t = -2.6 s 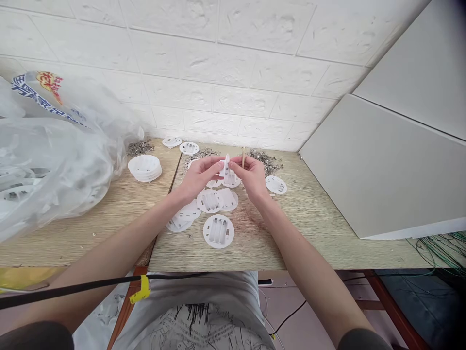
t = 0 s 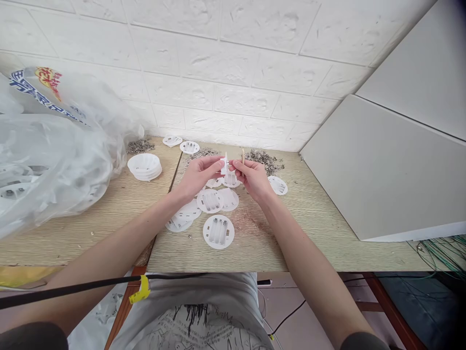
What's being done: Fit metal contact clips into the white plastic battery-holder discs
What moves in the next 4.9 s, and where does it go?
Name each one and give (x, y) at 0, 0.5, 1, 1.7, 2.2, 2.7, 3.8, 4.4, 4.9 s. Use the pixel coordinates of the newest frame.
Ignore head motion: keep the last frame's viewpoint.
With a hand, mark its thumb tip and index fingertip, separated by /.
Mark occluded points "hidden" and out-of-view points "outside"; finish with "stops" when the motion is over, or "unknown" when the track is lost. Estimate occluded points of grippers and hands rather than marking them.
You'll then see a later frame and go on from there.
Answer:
thin wooden stick: (243, 157) (244, 159) (243, 159) (247, 174) (247, 174) (247, 174) hidden hidden hidden
slim metal tool: hidden hidden hidden (260, 194) (259, 195) (257, 192) (238, 168) stops
left hand: (227, 160)/(230, 160) (228, 161)/(230, 159) (232, 167)/(231, 161) (231, 164)/(230, 161) (232, 166)/(232, 162) (233, 168)/(233, 164) (225, 157)/(229, 160) stops
right hand: (231, 161)/(230, 165) (230, 163)/(233, 168) (229, 164)/(232, 171) (250, 177)/(247, 179) (257, 194)/(255, 192) (254, 192)/(251, 192) (235, 167)/(228, 171) (236, 166)/(229, 169) (235, 168)/(229, 172)

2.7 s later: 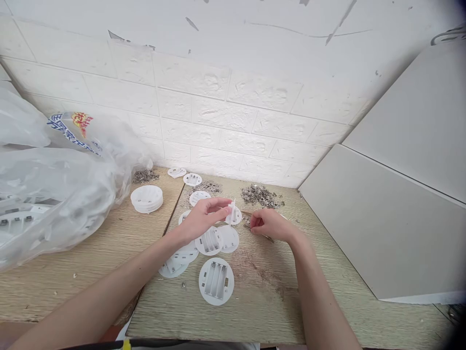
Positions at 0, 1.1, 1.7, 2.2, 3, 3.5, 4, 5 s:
slim metal tool: (258, 230) (239, 205) stops
left hand: (235, 207)/(234, 201) (227, 197)/(231, 198) (225, 196)/(230, 199) (226, 197)/(231, 202) (227, 199)/(231, 204) (227, 198)/(231, 204) (228, 202)/(233, 207) (227, 198)/(231, 205)
right hand: (255, 231)/(252, 231) (236, 204)/(229, 208) (237, 203)/(230, 205) (236, 206)/(230, 209) stops

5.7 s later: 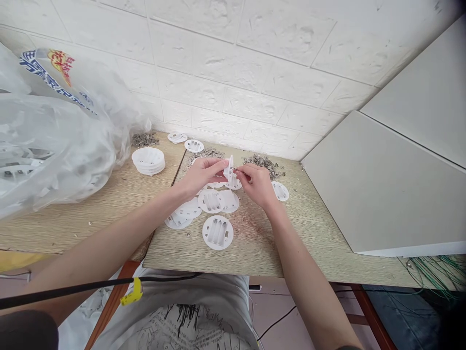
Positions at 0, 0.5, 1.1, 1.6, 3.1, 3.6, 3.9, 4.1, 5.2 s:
white plastic battery-holder disc: (230, 169) (231, 173) (232, 174) (227, 170) (228, 171) (229, 173) (229, 175) (229, 173) (229, 180)
left hand: (231, 160)/(234, 168) (234, 165)/(235, 171) (236, 167)/(238, 171) (230, 160)/(230, 170) (229, 161)/(232, 170) (231, 164)/(236, 171) (233, 166)/(236, 172) (232, 165)/(234, 169) (235, 174)/(232, 170)

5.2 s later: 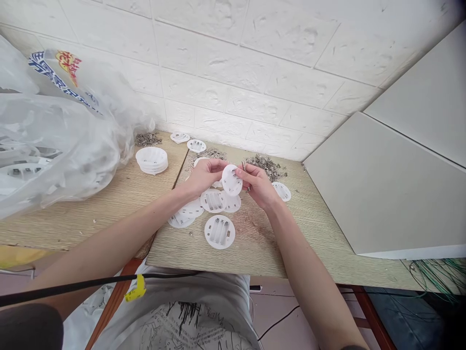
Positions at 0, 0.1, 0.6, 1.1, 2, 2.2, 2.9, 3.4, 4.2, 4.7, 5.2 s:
white plastic battery-holder disc: (232, 180) (231, 179) (235, 181) (235, 179) (234, 186) (234, 186) (235, 186) (236, 193) (258, 225) stops
slim metal tool: (243, 167) (244, 166) (247, 165) (245, 166) (247, 166) (247, 166) (248, 166) (252, 166) (274, 161) stops
left hand: (238, 174)/(235, 170) (238, 174)/(234, 171) (237, 176)/(232, 173) (239, 173)/(230, 173) (239, 173)/(231, 178) (239, 173)/(233, 177) (238, 169)/(231, 177) (236, 187)/(234, 187) (254, 218)/(255, 219) (252, 218)/(256, 211) (252, 215)/(264, 211)
right hand: (235, 170)/(236, 175) (235, 170)/(236, 175) (236, 169)/(239, 174) (235, 168)/(237, 175) (235, 173)/(237, 175) (234, 174)/(236, 176) (236, 173)/(238, 175) (241, 171)/(243, 176) (262, 159)/(266, 164) (261, 159)/(268, 167) (261, 159)/(265, 165)

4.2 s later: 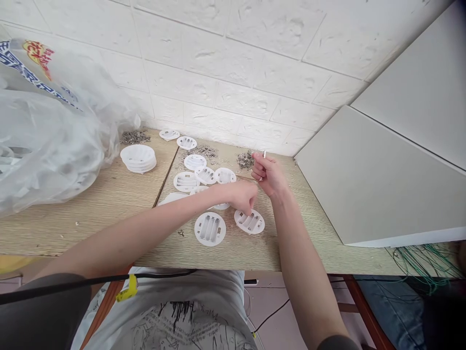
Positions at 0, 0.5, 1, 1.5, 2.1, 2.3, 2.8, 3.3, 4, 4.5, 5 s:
white plastic battery-holder disc: (249, 221) (248, 222) (246, 222) (243, 222) (243, 174) (239, 174) (240, 170) (240, 170) (240, 170) (238, 169) (230, 178)
slim metal tool: (264, 157) (262, 156) (262, 156) (260, 157) (255, 155) (253, 156) (250, 157) (245, 158) hidden hidden hidden
left hand: (245, 214)/(246, 214) (243, 214)/(246, 207) (243, 211)/(255, 206) (243, 213)/(248, 208) (243, 165)/(240, 165) (238, 167)/(236, 167) (238, 162)/(240, 161) (241, 166)/(238, 160) (236, 163)/(237, 157) (234, 158)/(238, 161) (229, 170)/(228, 169)
right hand: (252, 155)/(256, 159) (250, 155)/(258, 163) (250, 154)/(254, 160) (248, 156)/(251, 161) (247, 150)/(243, 162) (242, 153)/(242, 165) (242, 153)/(242, 166) (237, 155)/(239, 169) (240, 151)/(237, 166) (239, 154)/(245, 168) (230, 160)/(241, 173)

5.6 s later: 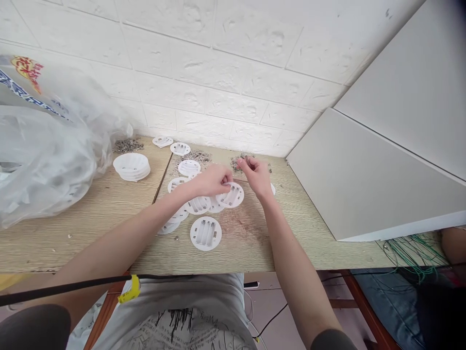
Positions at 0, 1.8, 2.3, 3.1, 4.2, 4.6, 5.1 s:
white plastic battery-holder disc: (230, 194) (236, 214) (234, 217) (199, 176) (202, 184) (194, 173) (196, 178)
slim metal tool: hidden (248, 161) (242, 166) (236, 169) hidden hidden hidden
left hand: (228, 189)/(230, 189) (267, 189)/(262, 192) (236, 208)/(239, 217) (207, 171)/(203, 166) (209, 176)/(207, 172) (199, 167)/(197, 160) (195, 171)/(196, 168)
right hand: (239, 158)/(241, 171) (240, 159)/(240, 170) (233, 164)/(234, 175) (228, 166)/(230, 178) (213, 179)/(220, 189) (217, 178)/(225, 187) (224, 171)/(233, 181)

